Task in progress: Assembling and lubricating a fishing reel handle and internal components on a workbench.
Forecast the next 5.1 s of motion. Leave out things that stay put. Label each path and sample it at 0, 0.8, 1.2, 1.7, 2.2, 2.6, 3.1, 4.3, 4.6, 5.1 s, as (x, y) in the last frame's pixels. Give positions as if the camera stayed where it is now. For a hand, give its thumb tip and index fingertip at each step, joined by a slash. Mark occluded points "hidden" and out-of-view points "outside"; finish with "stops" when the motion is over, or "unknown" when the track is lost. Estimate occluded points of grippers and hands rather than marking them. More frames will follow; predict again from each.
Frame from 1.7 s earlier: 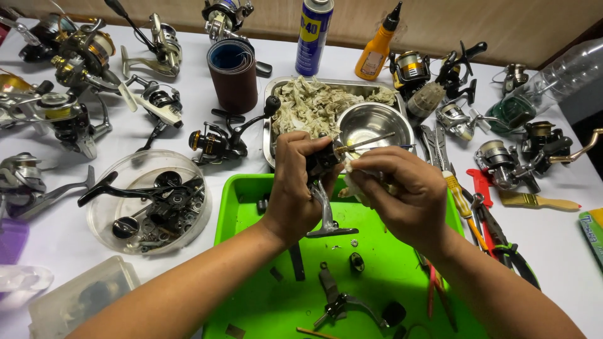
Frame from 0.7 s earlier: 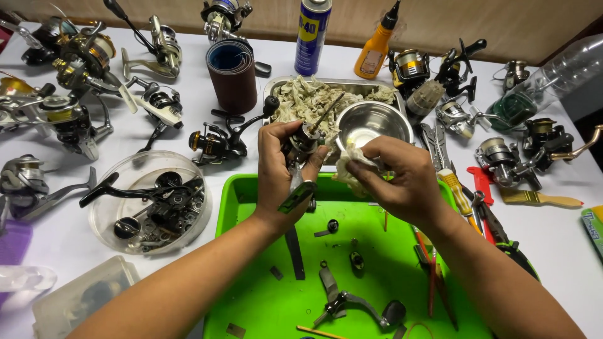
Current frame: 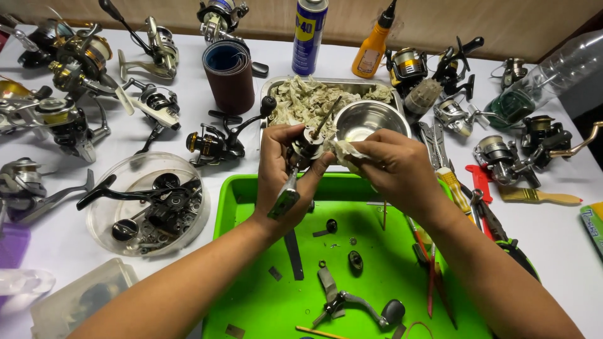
dark fishing reel body with bare shaft: (303, 153) (322, 164) (320, 161) (316, 160) (321, 161) (326, 164) (323, 168) (321, 166) (321, 168) (323, 171)
crumpled white tissue: (344, 153) (354, 176) (354, 181) (351, 185) (363, 179) (366, 189) (362, 195) (349, 199) (348, 203) (354, 210)
left hand: (330, 157)/(302, 130) (344, 169)/(324, 140) (341, 167)/(323, 138) (334, 163)/(317, 135) (345, 168)/(324, 137) (349, 175)/(332, 139) (345, 174)/(333, 142) (337, 168)/(324, 143) (340, 170)/(325, 146) (341, 176)/(327, 149)
right hand: (354, 158)/(349, 151) (351, 165)/(346, 157) (355, 166)/(350, 153) (340, 173)/(346, 170) (359, 151)/(359, 145) (355, 152)/(352, 151) (352, 157)/(350, 156) (343, 162)/(338, 158) (340, 165)/(337, 160) (346, 170)/(346, 170)

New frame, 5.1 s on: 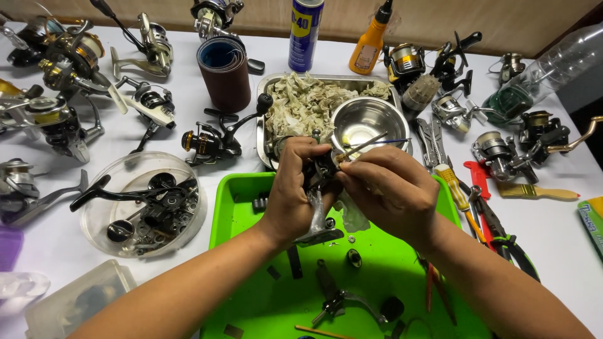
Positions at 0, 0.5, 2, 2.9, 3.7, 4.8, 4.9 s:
dark fishing reel body with bare shaft: (320, 169) (320, 169) (309, 154) (313, 158) (315, 160) (303, 150) (308, 154)
crumpled white tissue: (352, 209) (365, 193) (386, 155) (352, 175) (347, 181) (357, 167) (355, 172)
left hand: (339, 175)/(325, 148) (345, 178)/(324, 148) (333, 158)/(315, 135) (335, 162)/(315, 138) (340, 165)/(324, 140) (327, 154)/(309, 134) (330, 155)/(310, 135)
right hand: (344, 168)/(344, 168) (354, 151)/(356, 149) (390, 114)/(389, 107) (355, 142)/(347, 147) (348, 144)/(347, 152) (358, 136)/(371, 150) (360, 136)/(360, 140)

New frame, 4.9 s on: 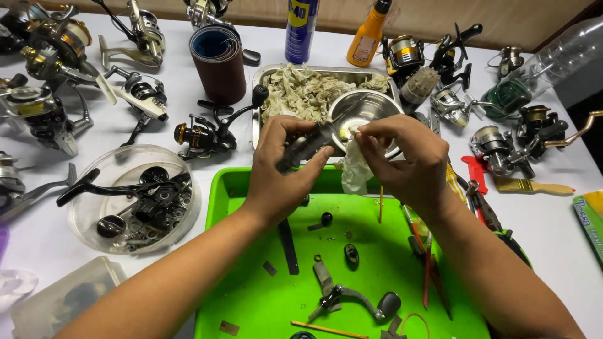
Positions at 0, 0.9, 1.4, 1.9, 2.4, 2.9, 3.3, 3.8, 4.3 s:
dark fishing reel body with bare shaft: (305, 148) (314, 159) (309, 153) (313, 156) (315, 159) (314, 159) (306, 149) (280, 132) (292, 136)
crumpled white tissue: (354, 167) (344, 177) (343, 169) (341, 170) (340, 170) (338, 170) (344, 168) (360, 75) (306, 85)
left hand: (328, 149)/(308, 128) (329, 161)/(319, 145) (324, 152)/(310, 137) (323, 152)/(317, 143) (317, 153)/(320, 146) (317, 154)/(320, 145) (332, 150)/(307, 130) (298, 132)/(276, 116) (277, 129)/(288, 120)
right hand: (359, 129)/(360, 134) (344, 141)/(338, 145) (347, 135)/(341, 139) (341, 136)/(332, 135) (338, 136)/(332, 136) (337, 139)/(331, 141) (351, 130)/(347, 136) (371, 34)/(374, 29) (347, 72)/(326, 65)

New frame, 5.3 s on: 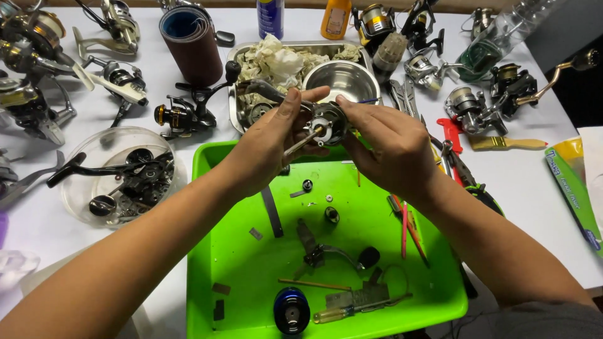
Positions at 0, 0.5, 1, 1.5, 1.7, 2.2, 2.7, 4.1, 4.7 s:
dark fishing reel body with bare shaft: (325, 122) (302, 150) (354, 131) (360, 154) (341, 152) (295, 153) (287, 154) (283, 155) (282, 153)
yellow-handled screwdriver with orange shaft: (430, 148) (430, 148) (430, 148) (430, 148) (430, 148) (433, 152) (452, 129) (364, 142) (360, 150)
left hand: (290, 94)/(328, 87) (289, 129)/(314, 129) (340, 100)/(366, 112) (349, 122)/(374, 135) (334, 123)/(358, 136) (296, 128)/(310, 134) (302, 133)/(306, 134) (274, 117)/(303, 138) (315, 162)/(299, 141)
right hand: (337, 129)/(335, 107) (317, 157)/(318, 138) (432, 117)/(434, 110) (444, 136)/(444, 129) (423, 137)/(425, 125) (411, 129)/(416, 125) (436, 107)/(436, 97) (362, 147)/(371, 138) (362, 161)/(352, 136)

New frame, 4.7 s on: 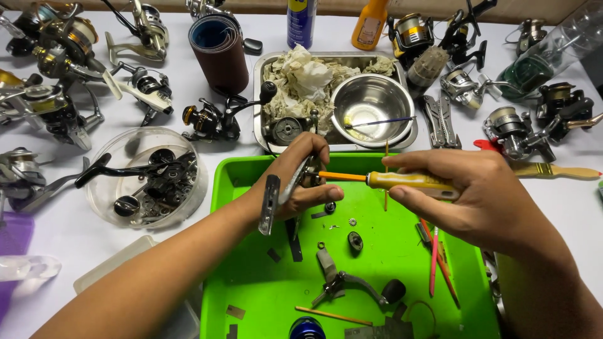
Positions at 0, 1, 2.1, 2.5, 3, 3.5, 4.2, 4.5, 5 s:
left hand: (342, 191)/(325, 164) (347, 189)/(319, 165) (345, 182)/(319, 165) (345, 178)/(318, 164) (341, 177)/(317, 163) (346, 184)/(320, 166) (349, 191)/(322, 169) stops
right hand: (395, 196)/(385, 165) (384, 214)/(380, 175) (387, 199)/(377, 176) (396, 200)/(385, 161) (400, 201)/(387, 158) (404, 202)/(390, 151) (406, 219)/(386, 152) (405, 217)/(385, 159) (404, 210)/(382, 176)

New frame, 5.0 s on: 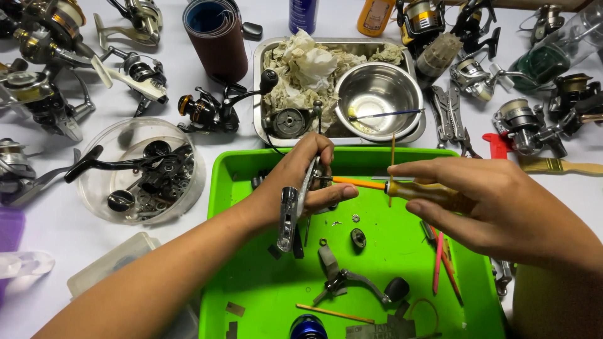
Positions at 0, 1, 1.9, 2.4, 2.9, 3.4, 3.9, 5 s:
yellow-handled screwdriver with orange shaft: (403, 190) (403, 197) (401, 194) (413, 189) (413, 178) (409, 181) (408, 180) (404, 187)
left hand: (354, 191)/(325, 166) (353, 205)/(346, 149) (353, 199)/(345, 164) (352, 201)/(332, 170) (346, 182)/(342, 152) (346, 185)/(345, 155) (349, 185)/(347, 162) (339, 187)/(352, 162)
right hand: (413, 212)/(390, 175) (415, 215)/(386, 184) (408, 213)/(387, 183) (418, 210)/(403, 181) (419, 199)/(405, 174) (414, 198)/(394, 172) (413, 198)/(393, 172) (396, 194)/(417, 215)

